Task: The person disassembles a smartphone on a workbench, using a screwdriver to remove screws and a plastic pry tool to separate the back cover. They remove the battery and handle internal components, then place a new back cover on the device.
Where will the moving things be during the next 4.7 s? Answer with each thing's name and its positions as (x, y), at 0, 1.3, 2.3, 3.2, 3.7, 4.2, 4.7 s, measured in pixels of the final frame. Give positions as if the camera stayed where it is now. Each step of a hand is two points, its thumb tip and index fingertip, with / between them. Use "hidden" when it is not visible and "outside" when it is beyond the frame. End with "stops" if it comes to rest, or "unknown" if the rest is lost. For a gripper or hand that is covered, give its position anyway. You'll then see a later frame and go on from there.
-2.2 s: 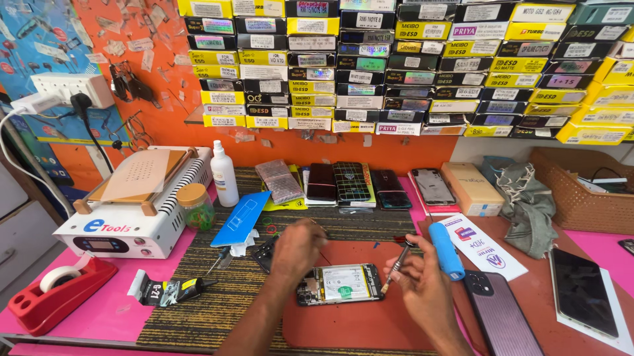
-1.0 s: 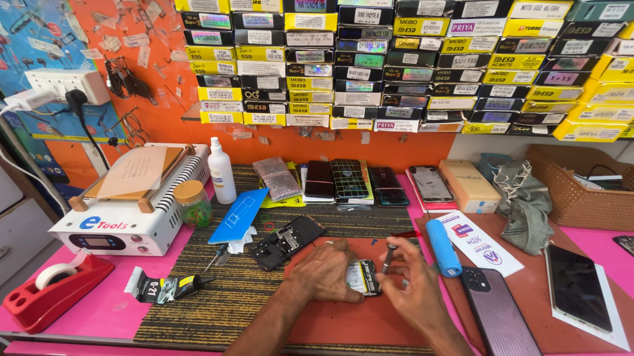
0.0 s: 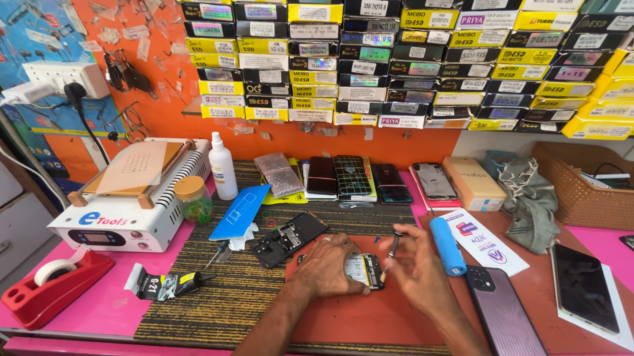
left hand: (364, 296)/(356, 256) (364, 294)/(359, 255) (337, 247)/(341, 246) (320, 240)/(325, 235) (356, 283)/(371, 277) (364, 290)/(368, 276) (365, 288)/(364, 278)
right hand: (387, 261)/(397, 227) (384, 263)/(397, 225) (387, 263)/(403, 227) (376, 267)/(385, 234) (379, 261)/(391, 230) (370, 266)/(383, 232) (368, 268)/(385, 232)

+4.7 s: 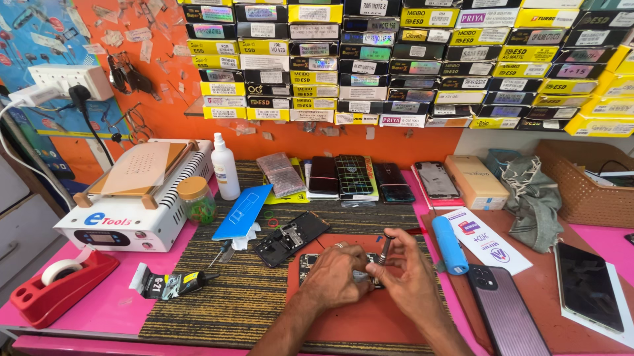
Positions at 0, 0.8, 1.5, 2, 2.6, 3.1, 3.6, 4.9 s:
precision screwdriver: (383, 253) (396, 251) (417, 248) (392, 252) (390, 251) (382, 252) (413, 246) hidden
left hand: (368, 287)/(367, 277) (368, 286)/(371, 283) (380, 279)/(371, 267) (363, 277)/(374, 275) (361, 277)/(372, 277) (367, 287)/(369, 277) (362, 273)/(364, 274) (357, 298)/(345, 258)
right hand: (371, 267)/(388, 230) (392, 254)/(414, 223) (410, 249)/(433, 219) (385, 257)/(404, 226) (383, 260)/(399, 227) (370, 266)/(388, 228) (407, 250)/(428, 214) (421, 284)/(418, 275)

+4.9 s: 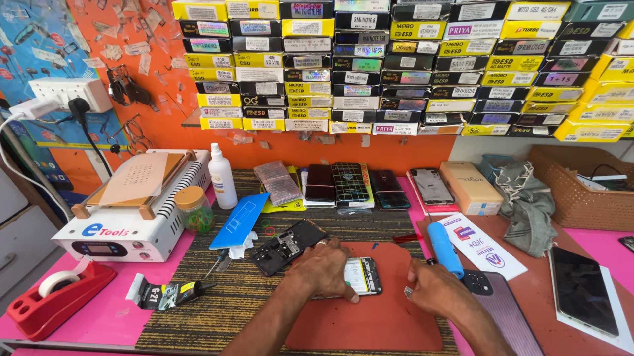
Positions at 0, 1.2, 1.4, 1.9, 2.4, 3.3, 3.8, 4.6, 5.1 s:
precision screwdriver: hidden hidden hidden hidden (432, 278) (385, 247) (373, 250) hidden hidden
right hand: (417, 290)/(415, 282) (398, 277)/(405, 275) (422, 283)/(425, 262) (442, 295)/(434, 262) (432, 295)/(444, 268) (380, 250)/(389, 242) (366, 247)/(370, 243) (375, 252)/(377, 247) (370, 264)/(375, 237)

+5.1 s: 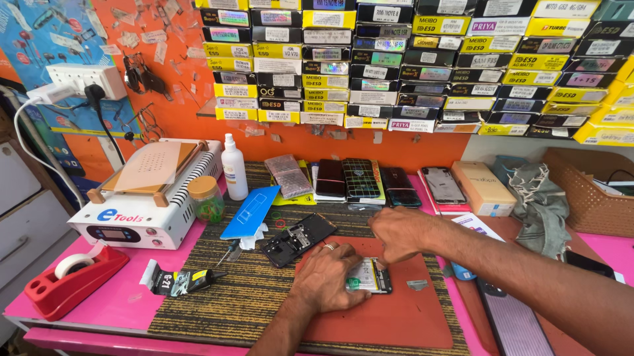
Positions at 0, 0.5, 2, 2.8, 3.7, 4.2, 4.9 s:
left hand: (363, 297)/(358, 259) (364, 298)/(358, 262) (365, 297)/(358, 260) (357, 271)/(343, 265) (356, 273)/(343, 266) (355, 270)/(345, 266) (357, 268)/(349, 267)
right hand: (382, 262)/(389, 235) (386, 259)/(396, 253) (383, 258)/(396, 249) (386, 263)/(398, 254) (398, 260)/(405, 256) (382, 272)/(400, 252) (386, 259)/(400, 254)

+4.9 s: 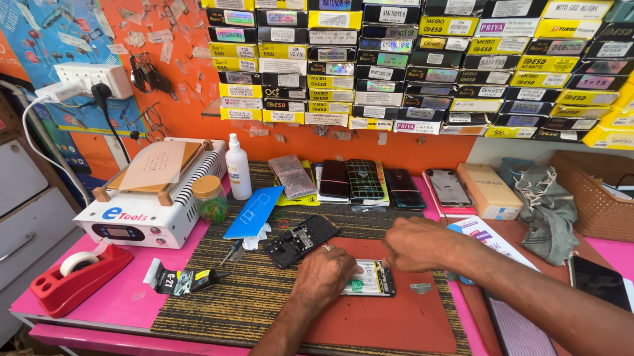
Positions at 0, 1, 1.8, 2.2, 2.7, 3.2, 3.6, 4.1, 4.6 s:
precision screwdriver: hidden (422, 248) (439, 258) (449, 263) stops
small flat gray pry tool: (421, 289) (421, 289) (412, 287) (395, 271) (394, 271) (396, 272) (394, 270) (394, 269) (399, 268)
left hand: (359, 269)/(351, 268) (296, 239)/(296, 240) (367, 308)/(359, 262) (368, 305)/(358, 262) (368, 306)/(358, 262) (369, 308)/(360, 259) (369, 305)/(361, 257) (388, 289)/(376, 265) (389, 264)/(377, 263)
right hand: (389, 261)/(403, 256) (432, 267)/(425, 260) (409, 286)/(415, 281) (397, 269)/(396, 265) (395, 269)/(395, 267) (397, 271)/(397, 269) (398, 269)/(397, 268) (399, 269)/(399, 267) (403, 268)/(403, 266)

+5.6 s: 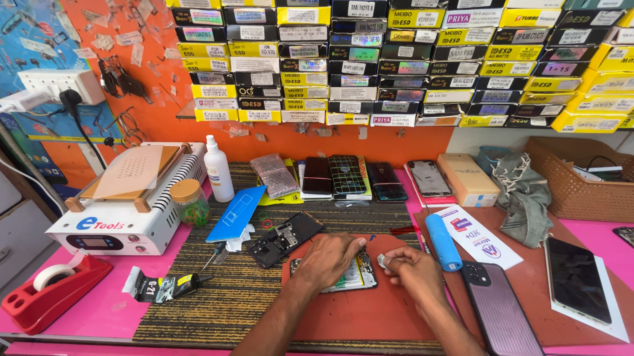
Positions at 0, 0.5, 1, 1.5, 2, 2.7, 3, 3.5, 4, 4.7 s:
precision screwdriver: (429, 252) (429, 252) (429, 252) (429, 252) (421, 242) (384, 240) (368, 244) (363, 245) stops
left hand: (364, 239)/(358, 246) (365, 246)/(360, 247) (359, 285)/(363, 257) (357, 293)/(351, 253) (377, 285)/(353, 256) (372, 294)/(352, 257) stops
right hand: (387, 259)/(385, 258) (386, 261)/(386, 260) (392, 256)/(388, 250) (374, 273)/(373, 264) (425, 265)/(426, 250) (392, 236)/(397, 234) (373, 238)/(381, 232) (369, 237)/(378, 234) stops

